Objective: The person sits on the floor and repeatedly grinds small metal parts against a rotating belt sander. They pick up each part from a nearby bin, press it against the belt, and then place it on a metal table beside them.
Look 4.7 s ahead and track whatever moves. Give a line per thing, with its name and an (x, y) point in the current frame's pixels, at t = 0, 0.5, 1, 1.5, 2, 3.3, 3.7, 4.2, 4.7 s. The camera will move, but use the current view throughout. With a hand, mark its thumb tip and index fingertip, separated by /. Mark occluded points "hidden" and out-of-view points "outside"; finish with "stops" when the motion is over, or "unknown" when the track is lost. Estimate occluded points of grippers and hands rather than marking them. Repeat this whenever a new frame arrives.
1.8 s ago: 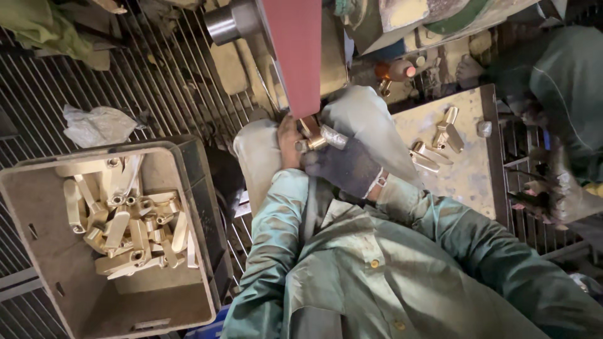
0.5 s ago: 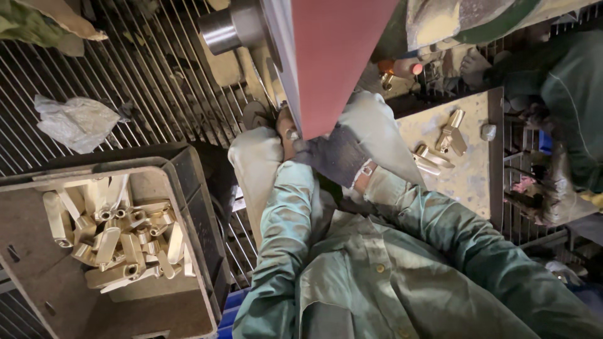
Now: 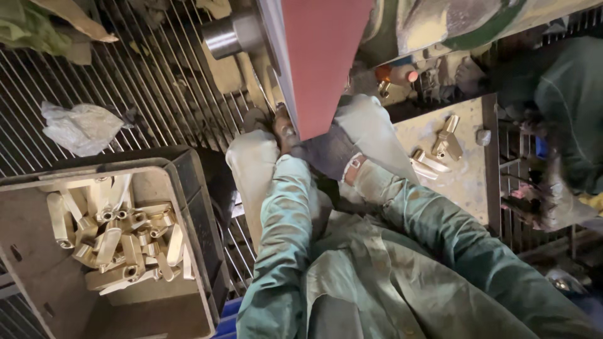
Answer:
brass lever handle: hidden (323, 168) (347, 272) (336, 287) (287, 275) (338, 271) (348, 260) stops
small dark cloth pad: hidden hidden (311, 265) (302, 284) (269, 252) (299, 257) (327, 250) (333, 257) (332, 258)
left hand: (295, 97)/(306, 96) (307, 134)/(322, 131) (291, 263)/(314, 242) (285, 280)/(304, 259) (258, 244)/(263, 232) (294, 255)/(297, 241) (328, 253)/(325, 225) (334, 252)/(334, 233) (329, 253)/(333, 234)
right hand: (293, 148)/(296, 134) (342, 197)/(322, 190) (379, 272)/(349, 266) (367, 283)/(340, 278) (301, 320)/(271, 307) (330, 290)/(320, 270) (353, 296)/(339, 270) (358, 286)/(356, 255) (358, 291)/(355, 256)

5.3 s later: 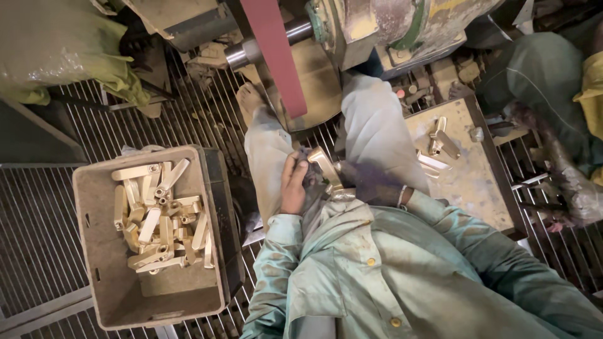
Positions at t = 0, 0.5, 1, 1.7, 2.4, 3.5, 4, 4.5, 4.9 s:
brass lever handle: (326, 169) (312, 148) (301, 121) (300, 115) (307, 124) (307, 128) (299, 120) (298, 114) (302, 121)
small dark cloth pad: (310, 172) (298, 152) (291, 128) (295, 129) (299, 131) (292, 127) hidden hidden hidden
left hand: (304, 162)/(308, 154) (295, 145)/(298, 134) (291, 119)/(296, 120) (288, 107)/(293, 104) (296, 123)/(298, 118) (297, 125)/(299, 118) (289, 118)/(298, 122) (285, 104)/(291, 103) (294, 120)/(303, 121)
right hand: (334, 197)/(334, 174) (319, 171)/(314, 153) (302, 139)/(301, 124) (298, 112)/(293, 115) (308, 144)/(307, 127) (309, 148)/(311, 130) (296, 132)/(296, 129) (288, 96)/(284, 102) (304, 135)/(299, 123)

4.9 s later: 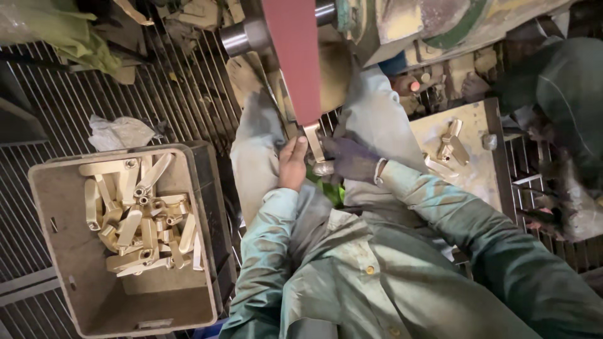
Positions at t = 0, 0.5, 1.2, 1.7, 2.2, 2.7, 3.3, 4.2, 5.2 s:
brass lever handle: (314, 143) (315, 146) (313, 140) (324, 165) (336, 161) (339, 154) (335, 136) (324, 119) (360, 164)
small dark cloth pad: hidden hidden hidden (299, 168) (314, 174) (318, 154) (322, 140) (320, 137) (328, 177)
left hand: (303, 138)/(313, 137) (299, 132)/(308, 130) (301, 131)/(308, 130) (286, 167)/(298, 157) (313, 163)/(321, 158) (314, 146)/(320, 139) (311, 125)/(314, 119) (311, 120)/(321, 118) (320, 183)/(328, 165)
right hand: (317, 167)/(311, 148) (311, 158)/(309, 152) (315, 158)/(312, 155) (342, 207)/(348, 190) (360, 197)/(359, 168) (352, 165)/(352, 142) (348, 132)/(341, 112) (322, 83)/(321, 74) (374, 192)/(375, 165)

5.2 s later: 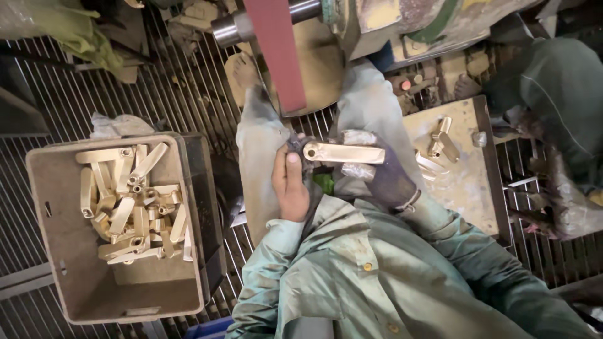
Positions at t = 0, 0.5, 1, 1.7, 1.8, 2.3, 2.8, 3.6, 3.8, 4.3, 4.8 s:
brass lever handle: (344, 153) (359, 157) (427, 150) (431, 154) (426, 151) stops
small dark cloth pad: (300, 151) (326, 157) (325, 166) (400, 145) (408, 140) (452, 136) (396, 154) (364, 151) (361, 157) (368, 165) (369, 159)
left hand: (291, 155)/(300, 140) (319, 160)/(326, 145) (326, 163)/(322, 152) (412, 157)/(402, 135) (419, 149)/(410, 131) (453, 121)/(447, 109) (374, 131)/(374, 125) (342, 139)/(344, 130) (337, 144)/(339, 131) (340, 157)/(336, 139) (346, 148)/(341, 131)
right hand: (345, 166)/(346, 140) (374, 173)/(377, 146) (467, 148)/(470, 138) (485, 152)/(483, 146) (493, 143)/(493, 133) (480, 130)/(472, 115) (434, 151)/(425, 134) (417, 163)/(406, 148) (405, 180)/(399, 159) (422, 186)/(417, 153) (409, 165)/(400, 150)

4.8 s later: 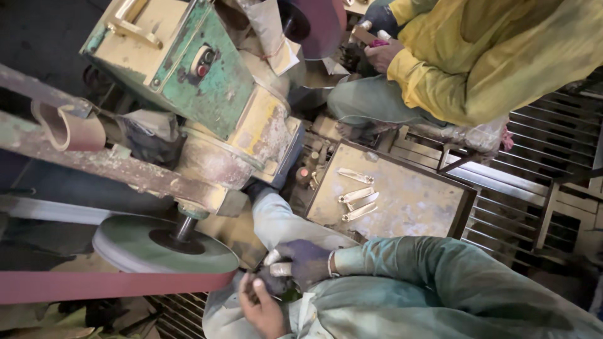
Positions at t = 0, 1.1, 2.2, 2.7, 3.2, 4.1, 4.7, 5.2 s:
brass lever handle: hidden hidden hidden hidden hidden outside outside (232, 318)
small dark cloth pad: (267, 281) (243, 293) hidden hidden hidden outside outside outside
left hand: (257, 283)/(249, 275) (241, 287)/(235, 278) unknown
right hand: (274, 271)/(269, 264) (244, 293)/(242, 291) (245, 290)/(246, 289) (239, 288)/(245, 290) (264, 308)/(241, 303) (239, 321)/(238, 316) outside (232, 304)/(226, 301)

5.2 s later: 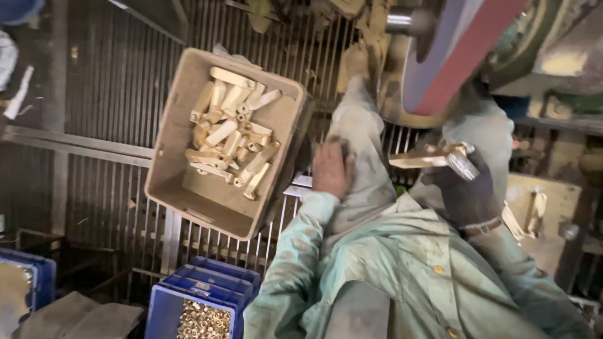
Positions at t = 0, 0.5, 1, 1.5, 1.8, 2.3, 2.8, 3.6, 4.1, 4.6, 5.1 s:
brass lever handle: (426, 159) (426, 157) (409, 162) (408, 167) (413, 165) (424, 145) (422, 127) (419, 117) (401, 103) (416, 117) (429, 163)
small dark cloth pad: (337, 147) (368, 150) (372, 144) (385, 150) (392, 148) (400, 140) (402, 130) hidden hidden hidden (405, 158)
left hand: (352, 156)/(344, 142) (378, 156)/(375, 139) (385, 136)/(392, 135) (384, 135)/(401, 133) (394, 136)/(408, 131) (402, 125)/(411, 127) (402, 115)/(408, 121) (393, 103)/(404, 105) (388, 98)/(397, 99) (400, 100)/(408, 104) (407, 137)/(416, 132)
right hand: (453, 158)/(445, 146) (459, 158)/(443, 148) (421, 180)/(417, 163) (411, 202)/(422, 170) (411, 200)/(424, 171) (421, 162)/(440, 146) (419, 134)/(439, 123) (413, 100)/(424, 97) (407, 94)/(413, 99) (409, 114)/(426, 108) (433, 199)/(449, 168)

